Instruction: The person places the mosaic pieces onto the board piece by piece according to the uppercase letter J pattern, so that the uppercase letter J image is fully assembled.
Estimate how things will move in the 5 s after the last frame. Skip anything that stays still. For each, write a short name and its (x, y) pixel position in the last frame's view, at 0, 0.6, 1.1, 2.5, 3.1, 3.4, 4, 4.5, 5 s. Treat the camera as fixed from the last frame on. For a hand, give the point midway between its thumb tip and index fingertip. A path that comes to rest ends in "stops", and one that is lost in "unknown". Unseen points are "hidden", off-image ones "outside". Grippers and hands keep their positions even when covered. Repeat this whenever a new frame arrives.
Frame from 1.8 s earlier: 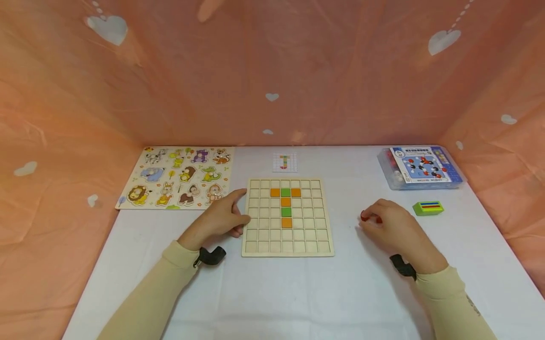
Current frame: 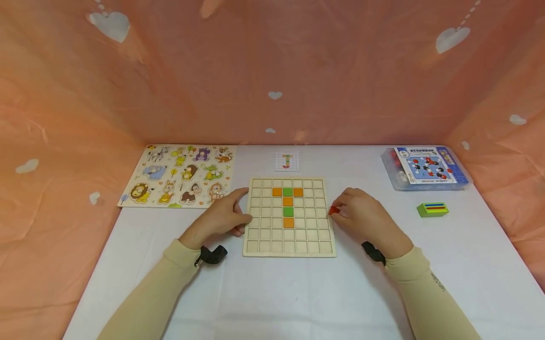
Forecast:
red quarter-circle mosaic piece: (334, 211) (292, 229) (289, 232) stops
red quarter-circle mosaic piece: (368, 217) (368, 217) (368, 217) (368, 217) (368, 217) (368, 217) (368, 216) (358, 215) (304, 217)
right hand: (331, 214) (288, 234) (286, 237) (288, 233) (330, 217) (359, 220) (366, 221) (356, 219) (303, 222)

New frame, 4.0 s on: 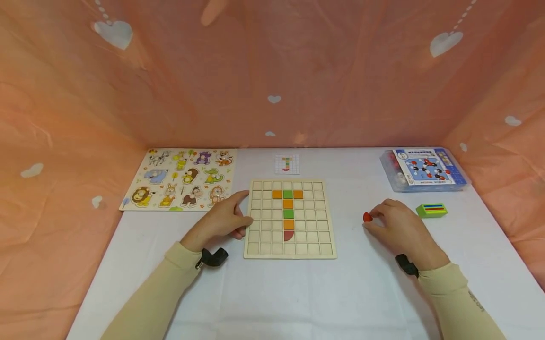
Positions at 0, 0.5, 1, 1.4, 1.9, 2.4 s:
red quarter-circle mosaic piece: (368, 217) (357, 216) (303, 219) (285, 229) (278, 233) (277, 234)
right hand: (366, 223) (355, 221) (303, 224) (280, 233) (275, 237) (277, 238)

